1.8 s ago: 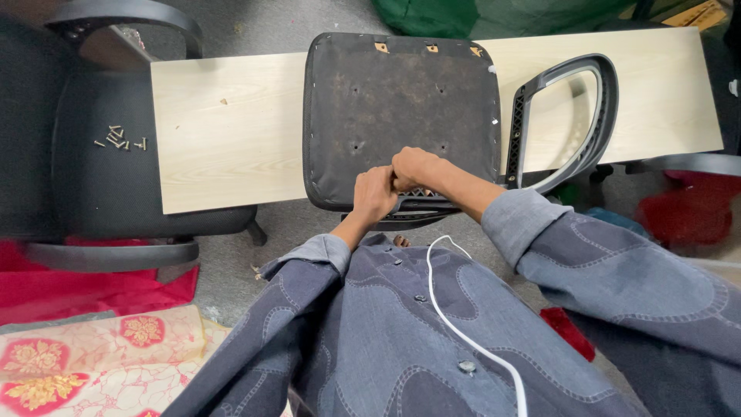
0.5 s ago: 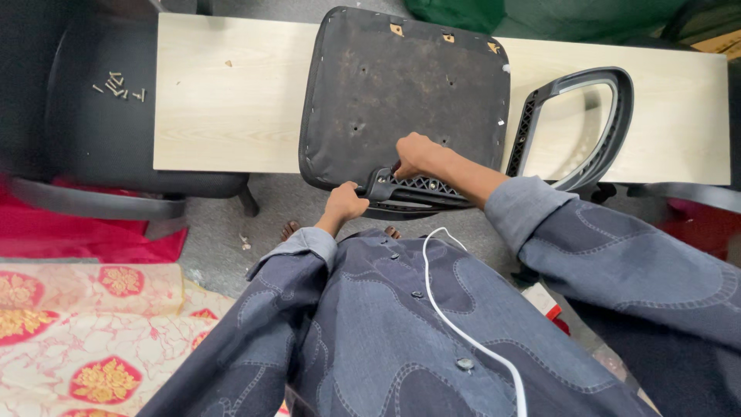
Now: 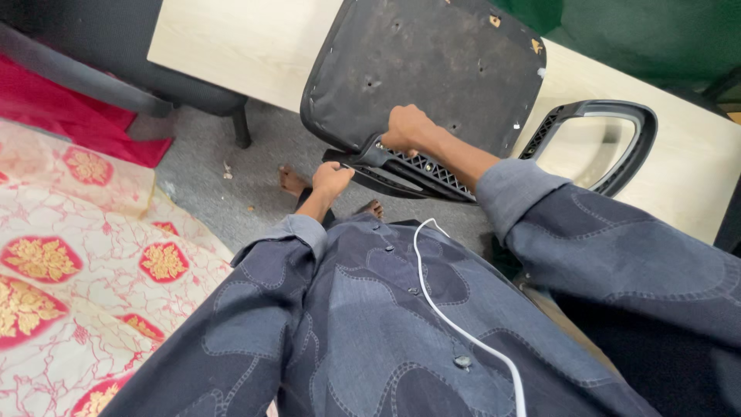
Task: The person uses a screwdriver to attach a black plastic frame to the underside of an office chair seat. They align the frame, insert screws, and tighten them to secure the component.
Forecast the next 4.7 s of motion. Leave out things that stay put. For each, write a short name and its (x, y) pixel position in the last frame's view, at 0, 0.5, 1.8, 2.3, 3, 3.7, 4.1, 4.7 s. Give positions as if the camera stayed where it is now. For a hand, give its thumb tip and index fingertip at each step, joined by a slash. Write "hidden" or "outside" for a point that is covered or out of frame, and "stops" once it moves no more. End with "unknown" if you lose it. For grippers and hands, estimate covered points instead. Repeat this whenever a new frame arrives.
black office chair seat: (426, 79) (426, 79) (402, 116) (395, 111) (392, 111) (396, 112) (396, 113) (398, 105)
red and black screwdriver: (396, 150) (394, 151) (415, 160) (423, 161) (417, 173) (422, 171) (420, 169) (410, 171)
black plastic armrest with lattice bracket: (408, 174) (405, 175) (417, 190) (412, 184) (407, 183) stops
left hand: (351, 172)/(343, 171) (359, 168)/(330, 165) (341, 154)/(328, 161) (337, 142)/(320, 149) (337, 138)/(319, 148) stops
right hand: (392, 139)/(405, 145) (398, 160)/(415, 159) (408, 164)/(423, 159) (419, 161)/(426, 157) (421, 167)/(412, 184) (437, 180)/(447, 174) (423, 160)/(415, 178) (417, 187)/(429, 180)

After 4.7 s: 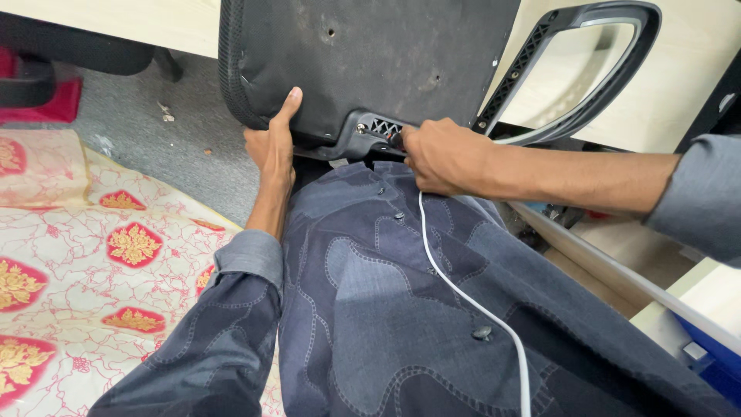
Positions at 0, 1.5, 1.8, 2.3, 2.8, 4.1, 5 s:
black office chair seat: (370, 46) (377, 13) (376, 12) (379, 14) (374, 6) (391, 12) (388, 30)
black plastic armrest with lattice bracket: (388, 136) (385, 137) (384, 136) (386, 136) (378, 132) (400, 132) (401, 143)
left hand: (299, 96)/(271, 107) (293, 89)/(273, 100) (293, 85)/(271, 97) (296, 83)/(271, 101) (289, 78)/(265, 97) (300, 69)/(280, 98) (294, 78)/(281, 102)
right hand: (409, 161)/(420, 146) (394, 150)/(402, 151) (391, 144)/(394, 149) (391, 163)/(414, 145) (394, 141)/(395, 143) (366, 156)/(386, 149) (361, 141)/(362, 159)

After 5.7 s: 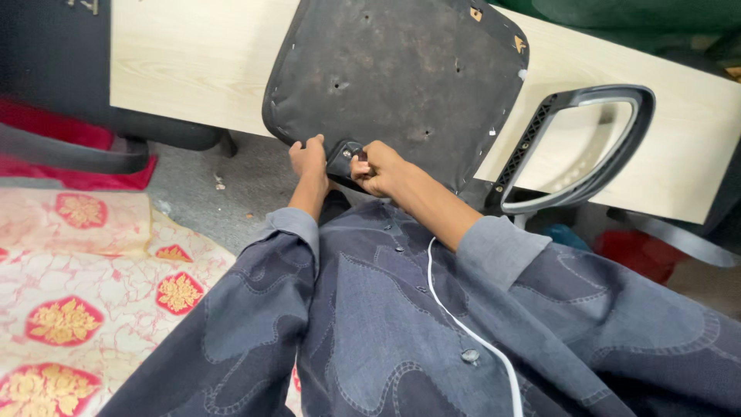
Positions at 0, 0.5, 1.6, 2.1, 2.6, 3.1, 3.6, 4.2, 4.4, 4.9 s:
black office chair seat: (396, 81) (400, 30) stops
red and black screwdriver: (360, 158) (372, 103) (480, 145) (486, 146) (491, 146) hidden hidden (380, 122) (356, 124) (309, 90)
black plastic loop armrest: (573, 147) (573, 147) (609, 125) (588, 113) (589, 120) (605, 117) (585, 117) (463, 58) (448, 47) (421, 17)
black plastic armrest with lattice bracket: (345, 162) (377, 139) stops
left hand: (318, 134)/(302, 140) (362, 89)/(382, 92) (489, 147)/(480, 164) (504, 159)/(476, 159) (495, 155)/(482, 152) (535, 153)/(507, 147) (529, 183)/(519, 163) (419, 132)/(415, 121) (389, 130)/(388, 121) (337, 77)/(339, 78)
right hand: (358, 156)/(361, 155) (382, 115)/(381, 127) (533, 169)/(526, 175) (550, 145)/(580, 164) (557, 151)/(579, 170) (543, 162)/(537, 170) (515, 150)/(513, 152) (517, 43)/(468, 42) (521, 45)/(469, 58) (420, 63)/(415, 71)

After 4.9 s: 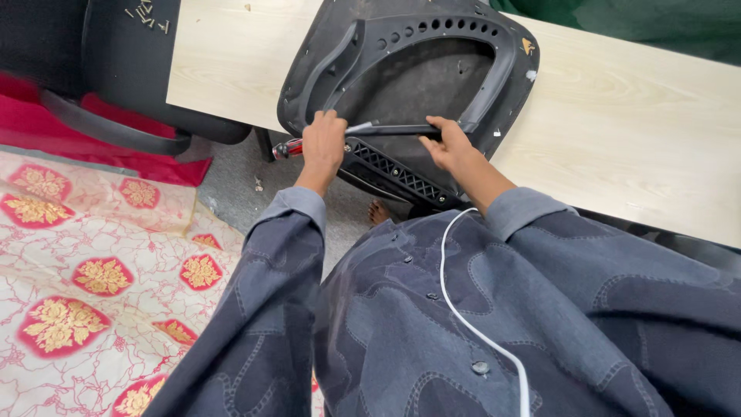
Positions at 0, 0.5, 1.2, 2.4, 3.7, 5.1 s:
red and black screwdriver: (313, 141) (323, 159) (375, 141) (391, 110) (419, 70) (431, 59)
black plastic loop armrest: (408, 79) (387, 67) (387, 67) (438, 58) (449, 23) (467, 31)
left hand: (339, 131)/(342, 132) (311, 119)/(332, 123) (337, 138)/(340, 142) (356, 111)/(341, 107) (381, 97)/(376, 106) (389, 94)/(387, 103)
right hand: (431, 117)/(429, 123) (374, 126)/(367, 135) (370, 143)/(375, 147) (381, 108)/(386, 109) (413, 71)/(421, 67) (428, 46)/(443, 40)

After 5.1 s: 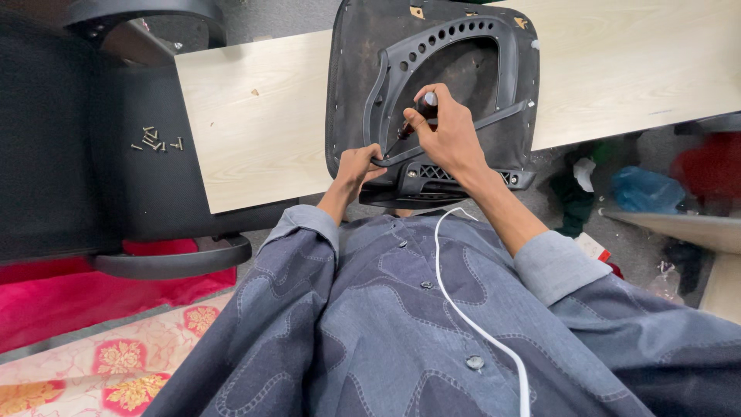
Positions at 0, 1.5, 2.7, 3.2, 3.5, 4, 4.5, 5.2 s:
red and black screwdriver: (415, 120) (412, 121) (403, 134) (406, 121) (401, 131) (407, 119) (412, 119) (410, 111)
black plastic loop armrest: (446, 90) (459, 83) (463, 78) stops
left hand: (378, 151)/(379, 160) (386, 140)/(387, 148) (386, 136)/(387, 146) stops
right hand: (407, 110)/(420, 99) (412, 128)/(410, 115) (412, 133)/(399, 132) (408, 119)/(412, 112) (410, 131)/(402, 129) (408, 127)/(407, 113) (402, 126)/(427, 116) (406, 124)/(414, 102)

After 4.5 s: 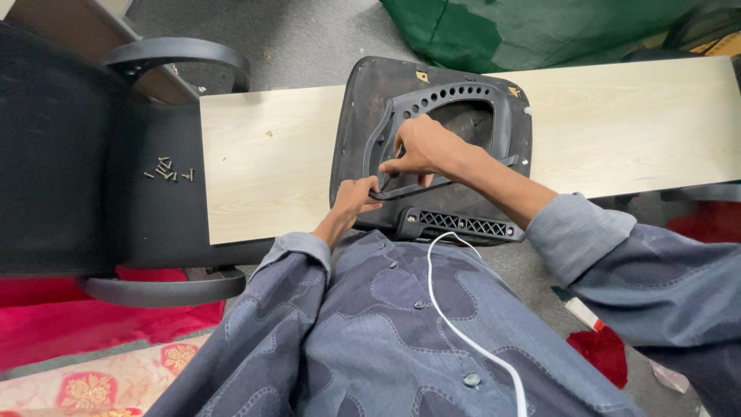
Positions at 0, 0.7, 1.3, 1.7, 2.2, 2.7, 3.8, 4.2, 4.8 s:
red and black screwdriver: (394, 166) (393, 160) (393, 156) (401, 158) (401, 154) (400, 157) (370, 157) (379, 152) (373, 153)
black plastic loop armrest: (441, 138) (441, 136) (440, 134) (446, 135) (454, 141) (452, 148) (425, 142) stops
left hand: (375, 184)/(376, 193) (377, 183)/(378, 193) (379, 181)/(378, 191) (382, 184)/(380, 186) (392, 184)/(390, 189) (389, 192)/(386, 193) (359, 198)/(358, 204) (358, 191)/(358, 200) (356, 190)/(356, 199)
right hand: (385, 171)/(408, 165) (388, 170)/(397, 153) (398, 163)/(391, 149) (404, 168)/(391, 155) (400, 162)/(392, 146) (388, 152)/(413, 166) (369, 169)/(362, 152) (364, 160)/(381, 155) (363, 164)/(375, 153)

